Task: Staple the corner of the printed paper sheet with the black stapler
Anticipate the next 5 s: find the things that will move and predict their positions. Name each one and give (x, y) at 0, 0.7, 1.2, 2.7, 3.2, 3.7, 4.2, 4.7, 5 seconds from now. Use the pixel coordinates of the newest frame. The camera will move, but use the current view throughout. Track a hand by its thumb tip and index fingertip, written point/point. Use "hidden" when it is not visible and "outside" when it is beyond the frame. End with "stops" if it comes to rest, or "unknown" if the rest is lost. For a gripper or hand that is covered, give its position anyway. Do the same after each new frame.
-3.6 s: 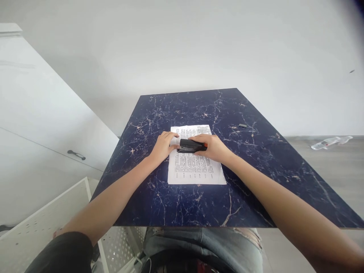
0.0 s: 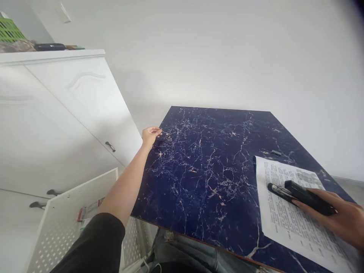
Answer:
black stapler: (304, 197) (166, 168) (168, 168) (168, 168) (168, 168) (168, 168) (173, 170) (222, 178) (216, 175)
printed paper sheet: (301, 212) (168, 180) (167, 179) (167, 179) (167, 179) (167, 179) (177, 181) (227, 190) (223, 189)
strip of staples: (276, 152) (276, 152) (276, 152) (170, 133) (174, 136) stops
left hand: (163, 130)/(160, 130) (154, 130)/(154, 129) (155, 130)/(154, 129) (156, 130)/(157, 129) (157, 131)/(158, 130) (158, 131)/(158, 130) (158, 131)/(159, 129) (155, 127)/(158, 126) (195, 143)/(198, 140)
right hand: (297, 204)/(302, 192) (169, 173)/(170, 170) (188, 160)/(190, 151) (174, 135)/(170, 134) unknown

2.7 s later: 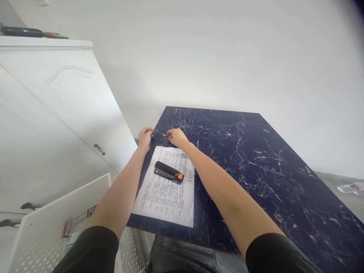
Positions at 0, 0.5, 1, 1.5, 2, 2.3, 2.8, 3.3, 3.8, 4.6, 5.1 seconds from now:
black stapler: (169, 172) (169, 172) (169, 172) (174, 174) (224, 180) (217, 177) (266, 155) (254, 163) (253, 163) (242, 161) (238, 162)
printed paper sheet: (168, 184) (168, 184) (168, 184) (178, 186) (229, 192) (224, 191) (221, 190) (220, 188) stops
left hand: (153, 132)/(153, 131) (154, 133)/(155, 132) (154, 133)/(155, 132) (154, 133)/(155, 131) (151, 129)/(154, 128) (194, 145)/(197, 142) (208, 157)/(210, 153) (208, 156)/(207, 151) (209, 157)/(210, 154) stops

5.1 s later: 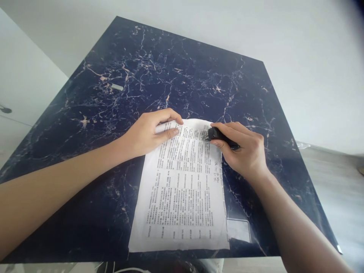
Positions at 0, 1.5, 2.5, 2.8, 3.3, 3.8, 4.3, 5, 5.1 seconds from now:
black stapler: (222, 138) (213, 138) (227, 136) (220, 131) (218, 134) (216, 135) (229, 135) (250, 135) (251, 136)
printed paper sheet: (181, 183) (177, 190) (204, 213) (195, 207) (186, 203) (205, 210) stops
left hand: (180, 130)/(182, 124) (180, 131)/(183, 125) (178, 133)/(184, 126) (176, 134)/(184, 129) (173, 133)/(184, 132) (189, 160)/(209, 151) unknown
right hand: (214, 138)/(209, 129) (210, 139)/(202, 132) (224, 136)/(213, 128) (224, 120)/(218, 134) (224, 120)/(231, 141) (220, 122)/(226, 142) (234, 120)/(241, 140) (265, 118)/(271, 138) (265, 118)/(269, 138)

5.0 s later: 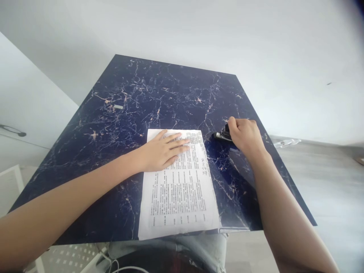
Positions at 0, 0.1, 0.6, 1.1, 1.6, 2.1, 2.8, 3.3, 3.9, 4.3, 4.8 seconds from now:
black stapler: (224, 133) (225, 134) (225, 134) (226, 133) (228, 131) (236, 133) (233, 133) (230, 130) (187, 136) (247, 106) (256, 109)
strip of staples: hidden hidden hidden hidden hidden hidden hidden hidden (171, 130) (179, 122) (228, 121)
left hand: (178, 157)/(191, 149) (178, 157)/(191, 148) (179, 156)/(193, 143) (178, 156)/(193, 143) (177, 162)/(183, 145) (172, 153)/(183, 140) (173, 155)/(176, 132) (173, 137)/(177, 125) (167, 129)/(172, 126) (183, 124)/(184, 122) (225, 124)/(224, 120)
right hand: (231, 119)/(237, 134) (232, 119)/(237, 134) (230, 118)/(236, 134) (229, 118)/(236, 133) (227, 139)/(224, 128) (254, 139)/(237, 132) (252, 139)/(237, 132) (229, 137)/(230, 134) (202, 145)/(188, 145) (248, 113)/(247, 105) (249, 116)/(252, 113)

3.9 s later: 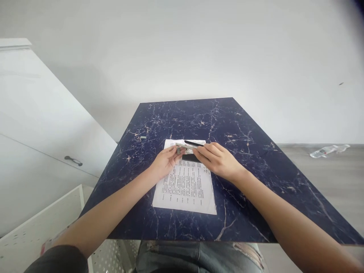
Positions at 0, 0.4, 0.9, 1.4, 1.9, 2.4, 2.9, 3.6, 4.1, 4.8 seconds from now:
black stapler: (192, 151) (234, 124) (247, 124) (231, 133) (217, 144) (202, 159) stops
strip of staples: (143, 137) (143, 137) (143, 137) (151, 141) (161, 147) (176, 154) (182, 162) (183, 160) (178, 156) hidden
strip of staples: (179, 148) (183, 141) (226, 136) (222, 138) stops
left hand: (177, 148)/(181, 145) (188, 143)/(189, 141) (227, 139)/(226, 136) (146, 137)/(151, 133) (143, 137)/(145, 136) (182, 158)/(182, 154) (185, 164)/(186, 162) (185, 163)/(184, 160) (179, 156)/(181, 155) (184, 163)/(185, 162)
right hand: (202, 156)/(192, 156) (238, 129)/(236, 123) (245, 130)/(248, 127) (229, 138)/(233, 135) (215, 152)/(217, 148) (203, 167)/(204, 163) stops

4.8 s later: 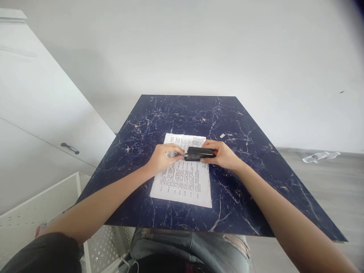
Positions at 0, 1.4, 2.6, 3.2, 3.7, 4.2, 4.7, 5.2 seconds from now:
black stapler: (200, 154) (201, 156) (176, 170) (241, 184) (241, 184) (241, 184) (231, 186) (132, 177)
printed paper sheet: (183, 170) (183, 170) (182, 169) (244, 182) (244, 182) (244, 182) (234, 182) (143, 175)
left hand: (184, 157)/(185, 156) (182, 161)/(188, 149) (161, 133)/(162, 134) (166, 138)/(167, 141) (166, 141)/(167, 142) (166, 141)/(167, 142) (130, 129)/(126, 128) (126, 130)/(126, 137)
right hand: (201, 161)/(203, 157) (202, 164)/(202, 159) (181, 177)/(174, 166) (253, 194)/(238, 175) (268, 145)/(268, 155) (277, 147)/(271, 155) (233, 194)/(219, 175) (113, 190)/(133, 182)

